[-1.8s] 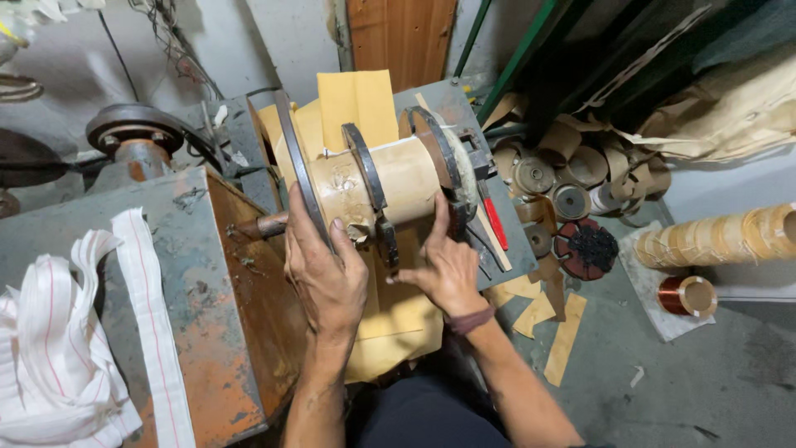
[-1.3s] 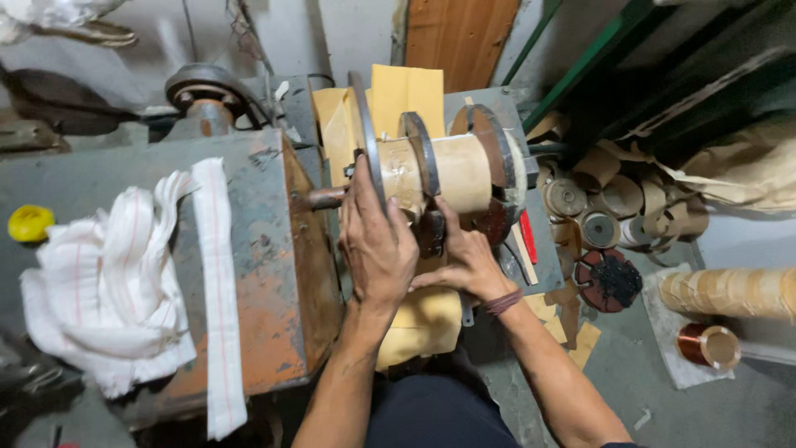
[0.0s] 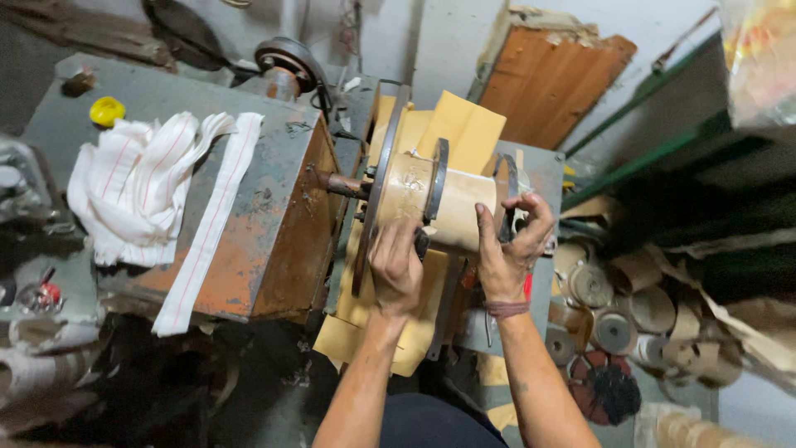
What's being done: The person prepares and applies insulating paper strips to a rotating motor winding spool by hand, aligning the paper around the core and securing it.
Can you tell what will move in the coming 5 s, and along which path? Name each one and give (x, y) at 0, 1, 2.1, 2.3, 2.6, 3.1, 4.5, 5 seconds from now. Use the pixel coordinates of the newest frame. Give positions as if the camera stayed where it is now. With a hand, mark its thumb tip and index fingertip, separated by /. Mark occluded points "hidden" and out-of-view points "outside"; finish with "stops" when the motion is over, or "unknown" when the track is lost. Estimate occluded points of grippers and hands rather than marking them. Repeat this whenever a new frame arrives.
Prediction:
paper-wrapped winding spool with metal discs: (438, 203) (395, 197) (377, 195) stops
white insulating tape strip: hidden hidden hidden hidden hidden hidden (519, 62) (484, 315)
left hand: (408, 235)/(415, 216) (356, 234)/(341, 200) (318, 230)/(302, 204) (343, 244)/(338, 244) (342, 309)/(340, 306) (298, 369)/(290, 358) (247, 256)/(221, 221) (456, 335)/(464, 323)
right hand: (479, 210)/(526, 196) (384, 250)/(420, 211) (484, 270)/(474, 243) (522, 259)/(511, 214) (528, 286)/(538, 232) (350, 288)/(352, 259) (482, 137)/(512, 110) (496, 317)/(530, 303)

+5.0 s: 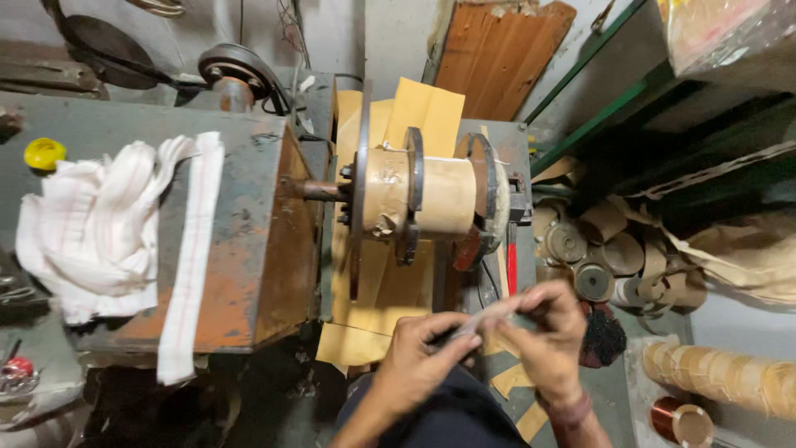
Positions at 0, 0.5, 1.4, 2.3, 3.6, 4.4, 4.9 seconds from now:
paper-wrapped winding spool with metal discs: (420, 195) (420, 195) (420, 195) (420, 195) (429, 192) (406, 219) (412, 215)
white insulating tape strip: (491, 315) (477, 230) (448, 225) (442, 221) (451, 219) stops
left hand: (469, 340)/(473, 326) (408, 232)/(409, 214) (398, 272)/(390, 228) (439, 268)/(441, 231) (467, 244)/(473, 209) (347, 235)/(320, 218) (354, 230)/(333, 218)
right hand: (503, 314)/(534, 295) (530, 233)/(550, 231) (515, 228)/(535, 229) (510, 229)/(527, 230) (572, 165)/(605, 152) (452, 204)/(473, 171) (460, 200)/(471, 181)

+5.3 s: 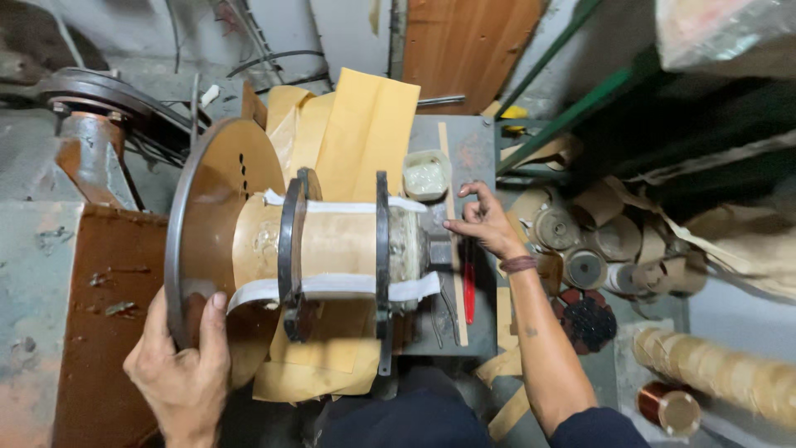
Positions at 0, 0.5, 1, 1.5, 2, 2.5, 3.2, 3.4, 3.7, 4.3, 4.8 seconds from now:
paper-wrapped winding spool with metal discs: (317, 249) (323, 255) (317, 246) (310, 246) (324, 240) (300, 250) (239, 292) (243, 288) (249, 289) (257, 282) (289, 268)
left hand: (219, 297)/(194, 283) (219, 307)/(192, 287) (211, 315)/(185, 297) (208, 314)/(179, 298) (223, 292)/(191, 271) (230, 279)/(200, 244) (226, 322)/(187, 279) (226, 328)/(186, 289) (227, 330)/(187, 291) (237, 342)/(198, 311) (220, 318)/(170, 270)
right hand: (447, 225)/(459, 197) (429, 208)/(445, 168) (420, 215)/(438, 170) (427, 218)/(434, 166) (454, 215)/(464, 175) (479, 384)/(493, 237) (295, 340)/(368, 250) (276, 359)/(349, 246) (280, 380)/(358, 268) (319, 347)/(371, 278) (426, 354)/(456, 301)

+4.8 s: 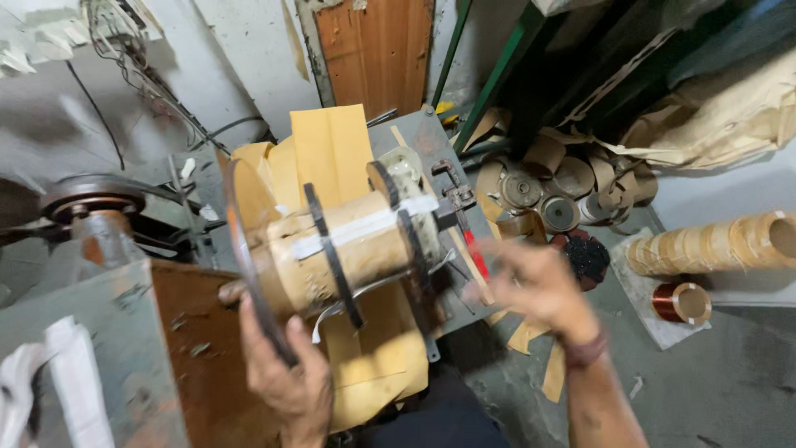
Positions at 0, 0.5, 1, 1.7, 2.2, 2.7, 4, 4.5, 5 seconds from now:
paper-wrapped winding spool with metal discs: (338, 249) (343, 261) (339, 259) (330, 225) (319, 240) (323, 233) (347, 267) stops
left hand: (295, 319)/(241, 294) (276, 338)/(238, 325) (288, 338)/(246, 332) (306, 311)/(249, 292) (291, 307)/(247, 277) (305, 314)/(262, 299) (299, 336)/(262, 337) (293, 346)/(256, 347) (293, 345)/(257, 345)
right hand: (468, 284)/(472, 236) (400, 196)/(398, 160) (403, 204)/(400, 175) (411, 378)/(396, 243) (346, 325)/(362, 205) (412, 255)/(403, 193) (416, 210)/(411, 175) (412, 210)/(396, 178) (403, 202)/(397, 172)

